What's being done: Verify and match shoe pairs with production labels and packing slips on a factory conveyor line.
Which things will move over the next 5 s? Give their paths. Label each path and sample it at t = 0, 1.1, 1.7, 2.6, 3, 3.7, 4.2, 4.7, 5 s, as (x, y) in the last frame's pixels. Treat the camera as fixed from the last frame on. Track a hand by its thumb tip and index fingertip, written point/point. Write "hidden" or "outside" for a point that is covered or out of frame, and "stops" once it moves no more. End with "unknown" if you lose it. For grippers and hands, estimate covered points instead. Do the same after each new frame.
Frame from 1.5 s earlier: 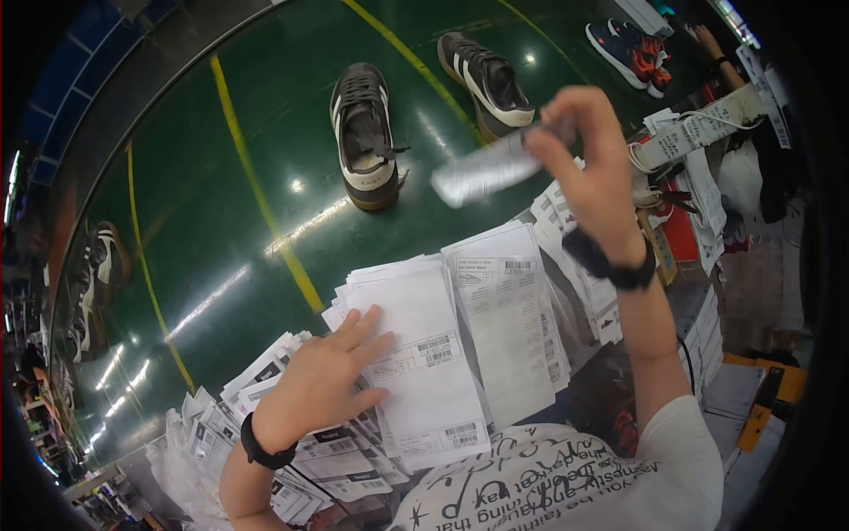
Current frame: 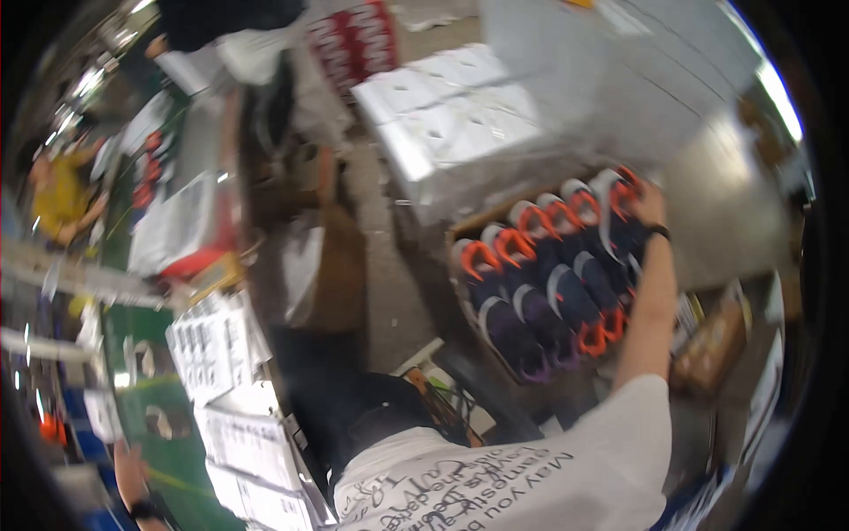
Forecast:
navy and orange sneaker, left foot: (617, 223) hidden (245, 508) (237, 519) (236, 521) (230, 525) (258, 520) (190, 465) (178, 452)
navy and orange sneaker, right foot: (637, 215) hidden (230, 455) (231, 481) (232, 480) (231, 475) (227, 463) (173, 434) (170, 416)
left hand: (133, 445)/(124, 434) (191, 450)/(177, 435) (273, 521)/(242, 519) (233, 514)/(226, 513) (219, 512)/(223, 511) outside/(217, 525) (258, 522)/(251, 511) (191, 481)/(179, 474) (206, 436)/(191, 418)
right hand: (629, 194)/(638, 178) (469, 169)/(467, 158) (271, 487)/(262, 486) (215, 489)/(208, 484) (205, 487)/(207, 481) (217, 477)/(191, 470) (234, 484)/(218, 469) (186, 444)/(187, 440) (222, 379)/(219, 371)

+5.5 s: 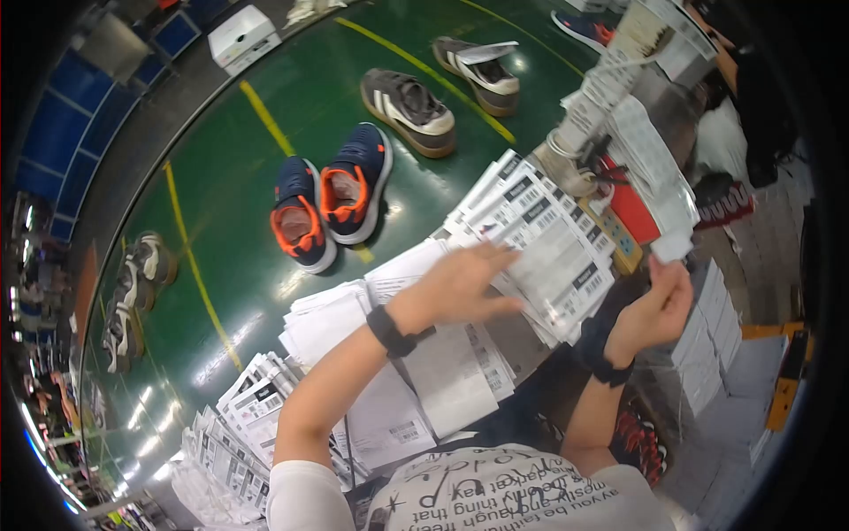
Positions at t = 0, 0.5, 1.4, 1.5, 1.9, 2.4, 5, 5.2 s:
white barcode shoe label: (671, 248) (348, 155) hidden hidden hidden (341, 176) stops
black and purple sneaker, left foot: hidden hidden (560, 463) (561, 462) (642, 468) (348, 385) (286, 390) (296, 372)
black and purple sneaker, right foot: hidden hidden (580, 479) (577, 479) (668, 474) (381, 352) (393, 320) (368, 323)
left hand: (502, 297)/(515, 250) (278, 264)/(304, 256) (396, 279)/(381, 195) (413, 298)/(401, 210) (392, 400)/(387, 336) (413, 441)/(330, 394) (299, 429)/(265, 371) (299, 393)/(285, 353)
right hand: (654, 263)/(656, 253) (353, 168)/(369, 158) (552, 498)/(561, 501) (542, 490)/(552, 496) (638, 501)/(645, 502) (424, 404)/(429, 396) (402, 360)/(366, 313) (404, 381)/(374, 342)

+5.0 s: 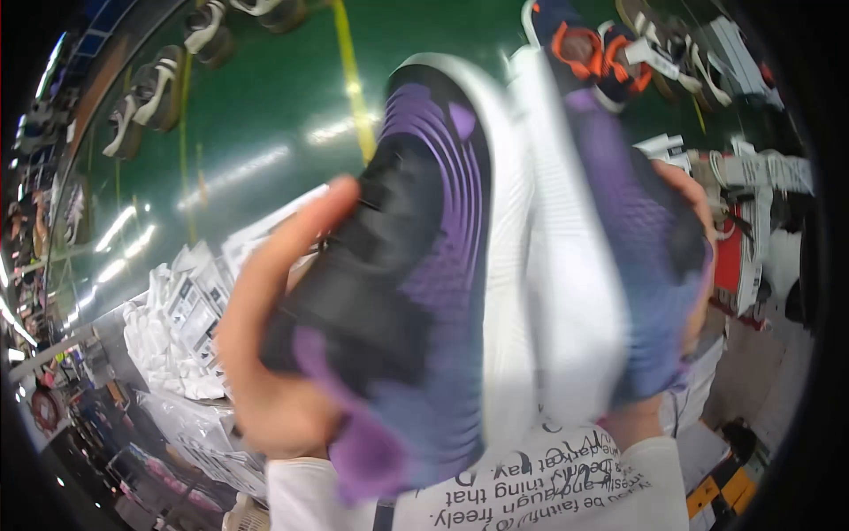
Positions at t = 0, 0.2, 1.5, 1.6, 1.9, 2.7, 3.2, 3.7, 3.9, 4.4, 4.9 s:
black and purple sneaker, left foot: (411, 272) (399, 242) (242, 126) stops
black and purple sneaker, right foot: (617, 239) (549, 221) (347, 68) stops
rubber-banded bundle of Respira label sheets: (199, 303) (199, 303) (213, 355) (210, 357) (209, 357) (200, 357) (214, 345) (164, 385) (170, 368) (222, 334) (220, 329)
left hand: (410, 343)/(404, 229) (403, 277)/(392, 206) (176, 360)/(154, 331) (178, 361)/(152, 332) (206, 372)/(193, 345) (199, 378)/(194, 376) (219, 375)/(208, 368) (129, 399)/(135, 377) (139, 392)/(145, 363) (181, 347)/(162, 316) (201, 337)/(176, 297)
right hand: (602, 290)/(600, 214) (563, 311)/(550, 248) (205, 300)/(194, 293) (207, 307)/(196, 305) (215, 341)/(209, 337) (223, 360)/(211, 355) (209, 344)/(230, 331) (204, 388)/(198, 341) (187, 373)/(196, 334) (213, 273)/(206, 257) (213, 267)/(204, 259)

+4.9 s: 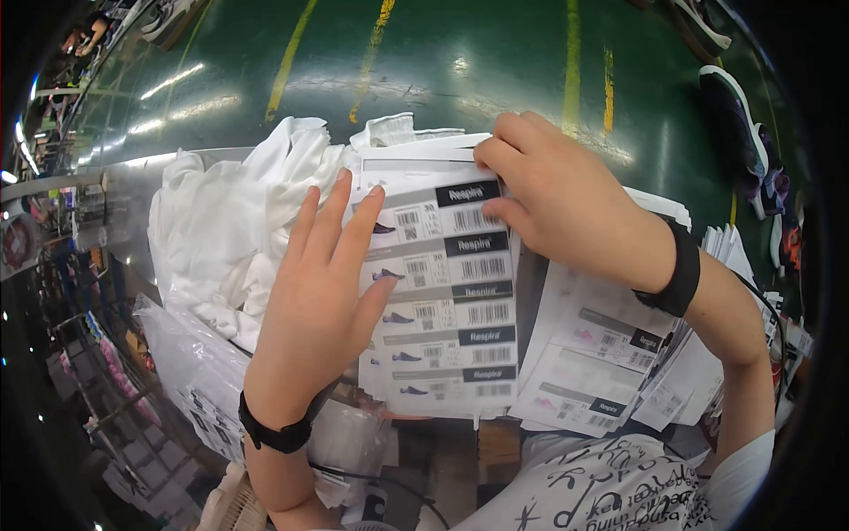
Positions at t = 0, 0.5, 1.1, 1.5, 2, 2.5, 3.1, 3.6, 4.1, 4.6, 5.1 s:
rubber-banded bundle of Respira label sheets: (438, 285) (436, 291) (434, 303) (427, 316) (420, 325) (417, 326) (413, 325) (432, 307) (431, 254) stops
size 31 Respira shoe label: hidden hidden hidden hidden (398, 355) (384, 335) (396, 316) (693, 379) (750, 444) (779, 400) (785, 334)
left hand: (383, 282)/(386, 191) (375, 379)/(403, 335) (412, 392)/(430, 359) (402, 406)/(419, 375) (397, 417)/(402, 405) (422, 438)/(433, 429) (429, 430)/(433, 436) (596, 510)/(636, 374) unknown
right hand: (499, 189)/(495, 168) (525, 205)/(519, 168) (541, 233)/(525, 185) (520, 262)/(517, 232) (509, 428)/(496, 421) (481, 390)/(473, 388) (444, 288)/(451, 285) (685, 420)/(719, 401) (758, 421)/(763, 397) (785, 394)/(787, 384) (794, 335)/(797, 330)

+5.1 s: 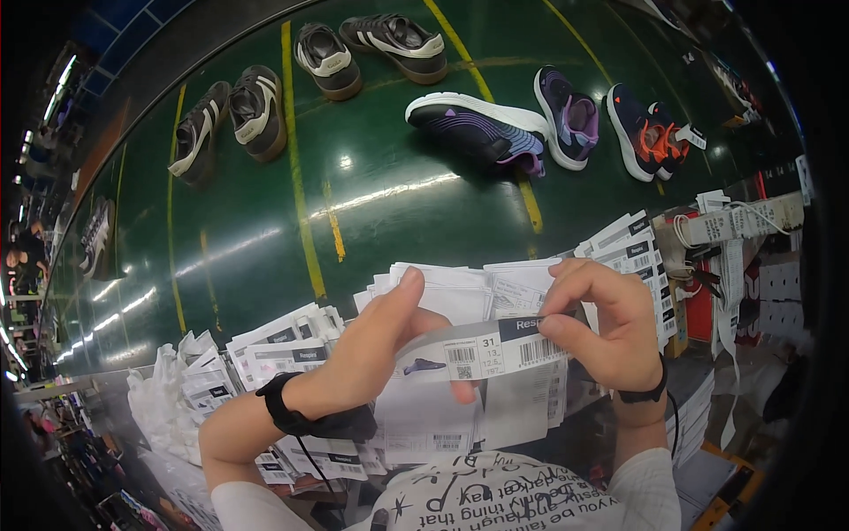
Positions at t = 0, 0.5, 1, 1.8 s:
black and purple sneaker, left foot: (479, 133) (479, 133) (479, 133) (513, 119)
rubber-banded bundle of Respira label sheets: (212, 392) (212, 392) (231, 415) (239, 409)
size 31 Respira shoe label: (480, 352) (600, 95) (607, 100) (619, 108)
left hand: (398, 267)/(469, 353) (294, 371)/(270, 331) (256, 421)/(202, 403) (215, 432)/(202, 420)
right hand: (540, 327)/(547, 315) (606, 94)/(615, 94) (612, 100)/(612, 78) (586, 132)/(595, 135)

